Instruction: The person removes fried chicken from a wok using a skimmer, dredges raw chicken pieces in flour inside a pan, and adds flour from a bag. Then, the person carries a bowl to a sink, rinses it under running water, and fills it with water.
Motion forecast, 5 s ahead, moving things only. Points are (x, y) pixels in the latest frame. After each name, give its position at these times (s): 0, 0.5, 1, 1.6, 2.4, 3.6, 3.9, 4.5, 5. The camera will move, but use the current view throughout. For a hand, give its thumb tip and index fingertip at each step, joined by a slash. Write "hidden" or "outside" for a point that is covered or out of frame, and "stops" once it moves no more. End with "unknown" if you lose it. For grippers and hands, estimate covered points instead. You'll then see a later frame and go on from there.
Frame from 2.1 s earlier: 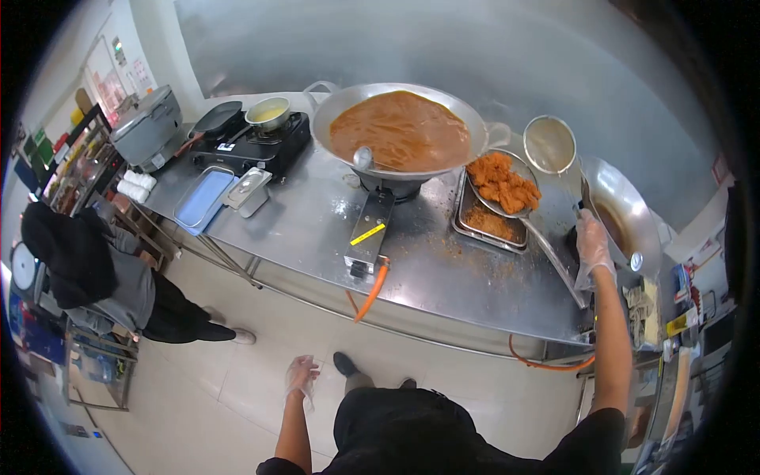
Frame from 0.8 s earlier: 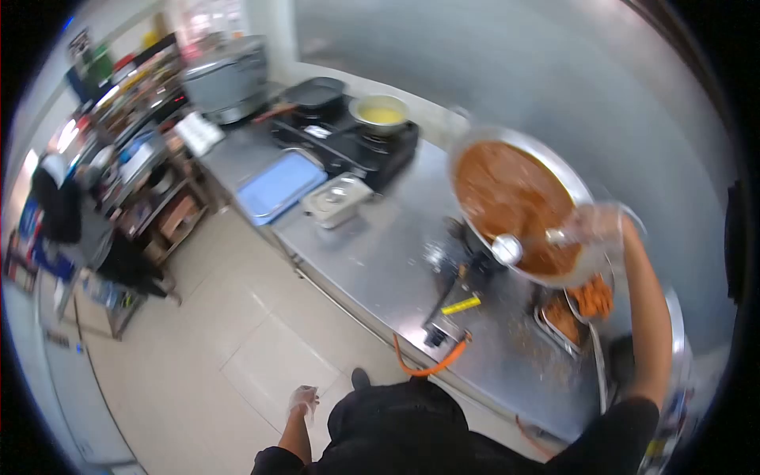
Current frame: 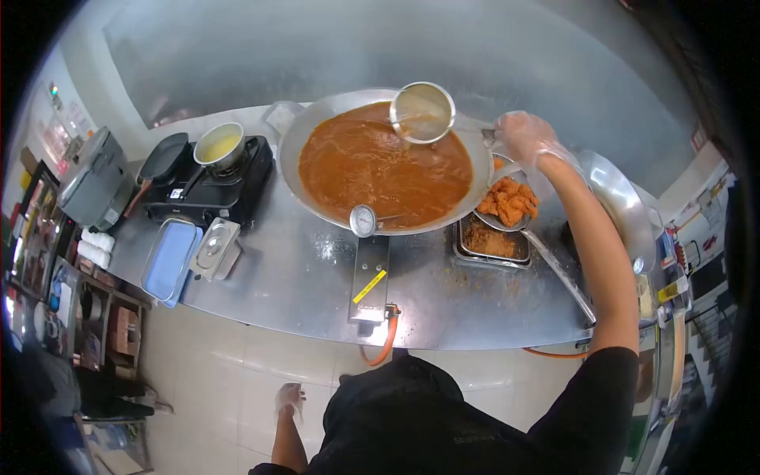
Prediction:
fine mesh skimmer with wire handle: (424, 114) (399, 119) (395, 176) (380, 177) (510, 219) (490, 245) (490, 245) (490, 245) hidden
left hand: (298, 383)/(297, 384) (310, 411)/(311, 413) (304, 402)/(305, 403) (313, 382)/(312, 382) (372, 384)/(369, 384) (357, 327)/(367, 334) (353, 324)/(371, 329) (394, 346)/(386, 349) (581, 365)/(577, 365)
right hand: (505, 132)/(509, 137) (445, 134)/(447, 135) (407, 179)/(405, 178) (483, 225)/(485, 224) (581, 278)/(576, 261) (569, 374)/(572, 367) (553, 406)/(555, 401) (532, 468)/(531, 467) outside

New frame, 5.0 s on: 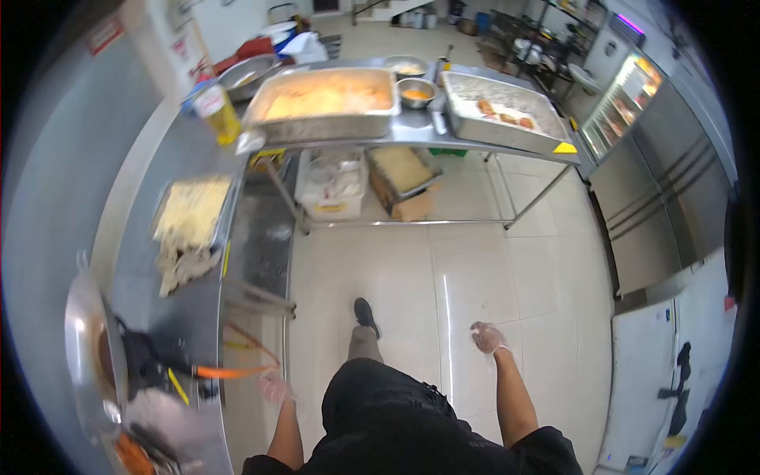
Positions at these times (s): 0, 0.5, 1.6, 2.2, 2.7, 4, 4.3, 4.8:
small round raw chicken piece: (526, 122) (526, 122) (526, 122) (516, 120) (523, 119) hidden (505, 89) (505, 89)
large pink raw chicken piece: hidden (504, 100) (500, 102) (503, 114) (509, 109) (502, 125) (506, 112) (488, 102)
left hand: (270, 374)/(271, 377) (423, 122)/(410, 111) (516, 109)/(500, 118) (494, 100)/(481, 99) (503, 98)/(493, 109) (486, 112)/(493, 116) (485, 112)/(494, 106) (505, 106)/(487, 113)
right hand: (477, 334)/(476, 329) (533, 249)/(542, 237) (513, 103)/(506, 117) (510, 115)/(505, 105) (520, 114)/(519, 116) (510, 112)/(514, 127) (517, 94)/(510, 107) (502, 120)/(495, 127)

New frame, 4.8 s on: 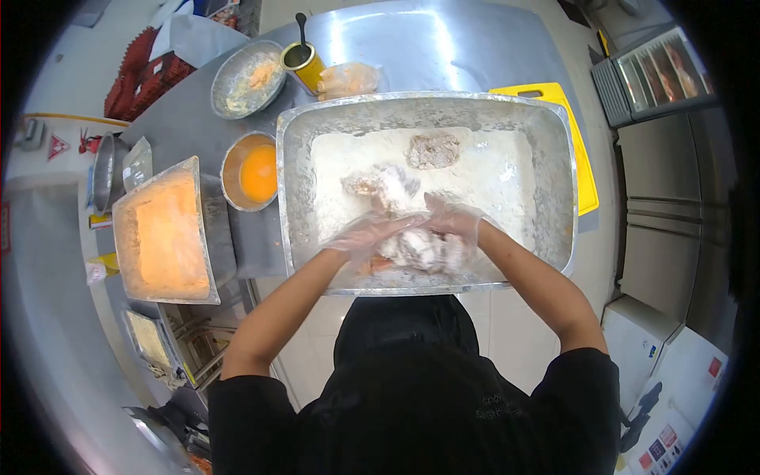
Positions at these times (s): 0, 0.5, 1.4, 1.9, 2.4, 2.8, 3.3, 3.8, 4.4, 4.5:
large pink raw chicken piece: (389, 185) (389, 185) (391, 170) (406, 158) (411, 195) (408, 193) (405, 190) (402, 188) (400, 193) hidden
reddish raw chicken piece: (410, 249) (442, 246) stops
left hand: (419, 221)/(391, 201) (419, 240)/(392, 213) (371, 173)/(350, 151) (385, 152)/(404, 168) (402, 176)/(383, 145) (374, 152)/(371, 135) (374, 156)/(380, 160) (360, 159)/(343, 159) (364, 179)/(352, 183) (356, 171)/(339, 168)
right hand: (418, 229)/(419, 205) (439, 203)/(463, 166) (402, 166)/(420, 149) (412, 167)/(425, 157) (412, 188)/(403, 179) (382, 161)/(371, 152) (397, 174)/(395, 156) (433, 177)/(435, 159) (391, 199)/(397, 180) (404, 193)/(410, 174)

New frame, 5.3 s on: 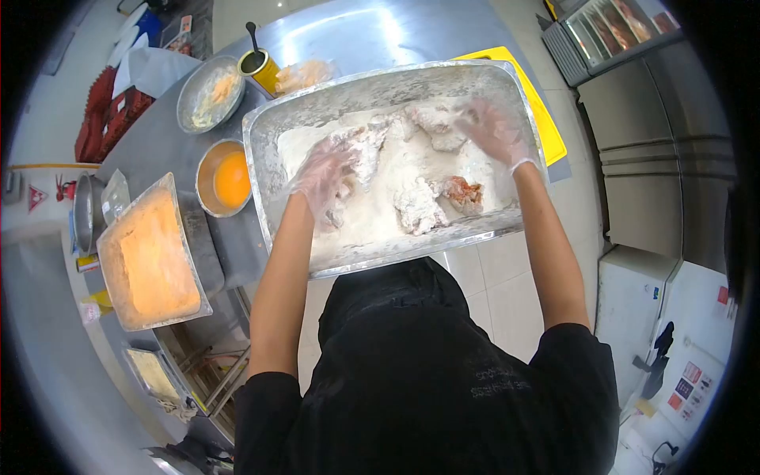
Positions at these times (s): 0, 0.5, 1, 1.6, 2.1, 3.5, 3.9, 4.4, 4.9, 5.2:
reddish raw chicken piece: (419, 205) (430, 207) (395, 197) (371, 155) (379, 186) (365, 156) (363, 168) (357, 160) (328, 191) (369, 159)
left hand: (356, 149)/(351, 137) (433, 216)/(421, 175) (401, 195)/(396, 177) (358, 144)/(360, 139) (339, 203)/(326, 171) (363, 167)/(354, 150) (359, 187)/(345, 155) (364, 171)/(337, 151) (337, 204)/(317, 183) (355, 238)/(329, 206)
right hand: (448, 129)/(456, 102) (469, 141)/(479, 111) (446, 192)/(444, 174) (411, 169)/(408, 137) (392, 194)/(392, 154) (376, 167)/(370, 143) (373, 188)/(374, 151) (366, 157)/(364, 155) (344, 205)/(342, 180) (380, 197)/(381, 190)

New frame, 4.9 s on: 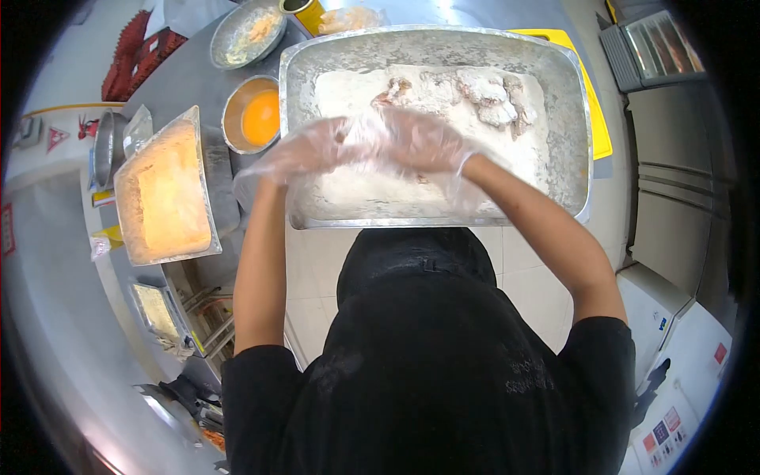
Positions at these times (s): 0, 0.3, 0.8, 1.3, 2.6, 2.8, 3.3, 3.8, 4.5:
reddish raw chicken piece: (366, 134) (413, 112) (413, 112) (413, 112) hidden hidden hidden hidden hidden
left hand: (373, 150)/(354, 126) (386, 192)/(362, 155) (384, 169)/(371, 139) (402, 160)/(392, 169) (397, 141)/(399, 113) (404, 138)/(404, 114) (390, 125)/(386, 115) (352, 161)/(353, 143) (397, 160)/(376, 145)
right hand: (380, 153)/(381, 128) (418, 154)/(420, 147) (395, 153)/(384, 131) (417, 187)/(409, 158) (453, 131)/(449, 97) (451, 133)/(458, 98) (444, 133)/(433, 104) (407, 183)/(409, 176) (438, 132)/(437, 125)

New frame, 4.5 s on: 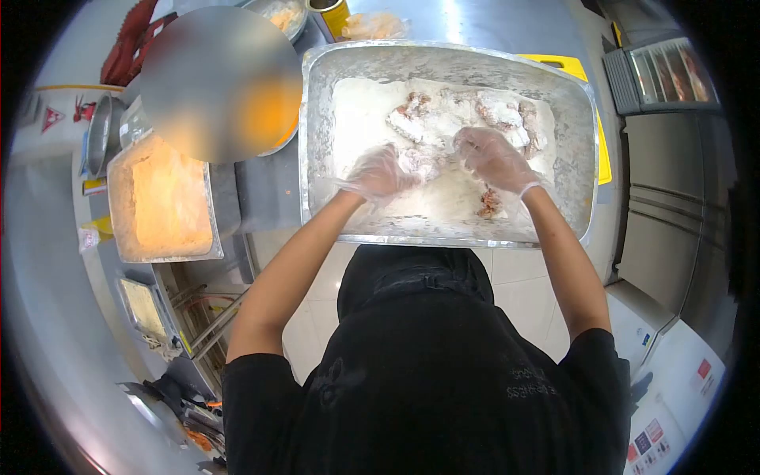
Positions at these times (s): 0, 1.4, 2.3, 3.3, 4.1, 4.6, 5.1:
left hand: (413, 176)/(390, 158) (449, 172)/(440, 126) (466, 162)/(479, 122) (465, 152)/(464, 121) (559, 137)/(557, 112) (546, 155)/(537, 136) (435, 244)/(423, 229)
right hand: (460, 154)/(458, 146) (482, 206)/(481, 183) (561, 129)/(564, 118) (569, 167)/(582, 150) (569, 204)/(572, 200) (578, 198)/(575, 191) (543, 202)/(547, 177)

